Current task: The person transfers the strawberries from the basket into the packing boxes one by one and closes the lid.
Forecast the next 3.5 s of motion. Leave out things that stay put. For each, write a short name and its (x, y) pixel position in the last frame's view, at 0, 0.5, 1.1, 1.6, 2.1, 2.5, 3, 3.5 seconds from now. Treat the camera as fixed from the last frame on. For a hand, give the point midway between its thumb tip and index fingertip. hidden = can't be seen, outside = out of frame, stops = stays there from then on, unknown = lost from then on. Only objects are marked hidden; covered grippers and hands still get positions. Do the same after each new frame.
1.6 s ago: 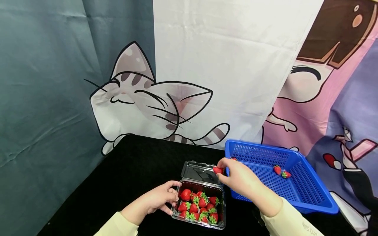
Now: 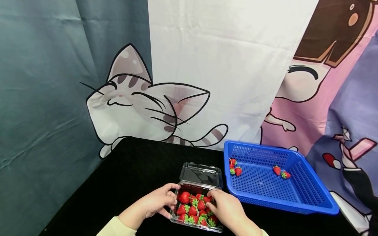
right hand: (207, 205) (209, 204) (210, 205) (209, 207) (208, 205) (215, 198) (236, 175) (256, 153)

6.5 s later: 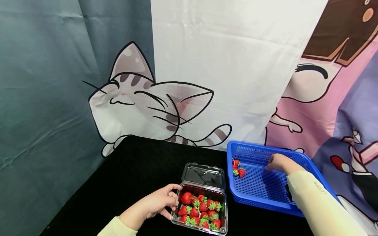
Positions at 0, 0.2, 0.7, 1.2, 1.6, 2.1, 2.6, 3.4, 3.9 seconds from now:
red strawberry: hidden hidden (248, 157) (210, 195) (204, 214) stops
right hand: (268, 167) (265, 161) (245, 161) (210, 199) (204, 218) (202, 216) (204, 208) (239, 158) (278, 151)

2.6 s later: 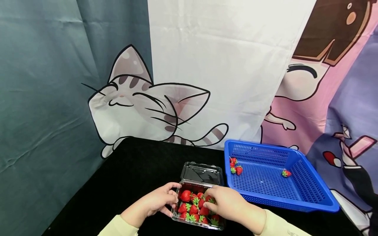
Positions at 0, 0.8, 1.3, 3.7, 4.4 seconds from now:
red strawberry: (286, 173) (286, 173) (286, 173) hidden (249, 151)
right hand: (203, 204) (236, 155) (273, 148) unknown

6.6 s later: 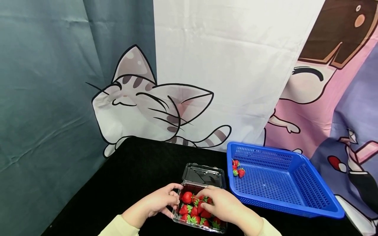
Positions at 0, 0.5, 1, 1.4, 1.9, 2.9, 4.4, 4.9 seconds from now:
red strawberry: (235, 172) (235, 172) (235, 172) (235, 172) (235, 172) hidden (239, 150) (217, 158)
right hand: (198, 204) (210, 190) (229, 170) (238, 158) (242, 158) (237, 175) (239, 153) (217, 160)

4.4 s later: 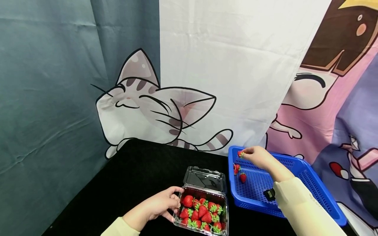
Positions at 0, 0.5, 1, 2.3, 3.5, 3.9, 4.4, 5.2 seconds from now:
red strawberry: (241, 154) (219, 161) (198, 201) (193, 204) stops
right hand: (241, 156) (219, 163) (197, 201) (194, 207) (201, 198) (219, 185) (243, 170) (245, 173)

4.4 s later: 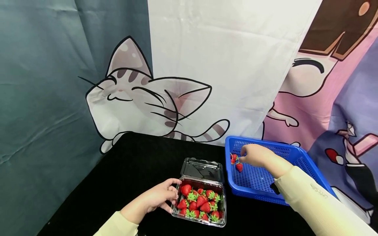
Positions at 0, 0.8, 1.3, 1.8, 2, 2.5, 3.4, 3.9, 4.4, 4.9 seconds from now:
red strawberry: (239, 167) (239, 167) (240, 168) (241, 167) (241, 163) (244, 149) (206, 181) (202, 191) stops
right hand: (241, 161) (242, 164) (240, 169) (242, 165) (242, 163) (243, 151) (202, 183) (199, 194) stops

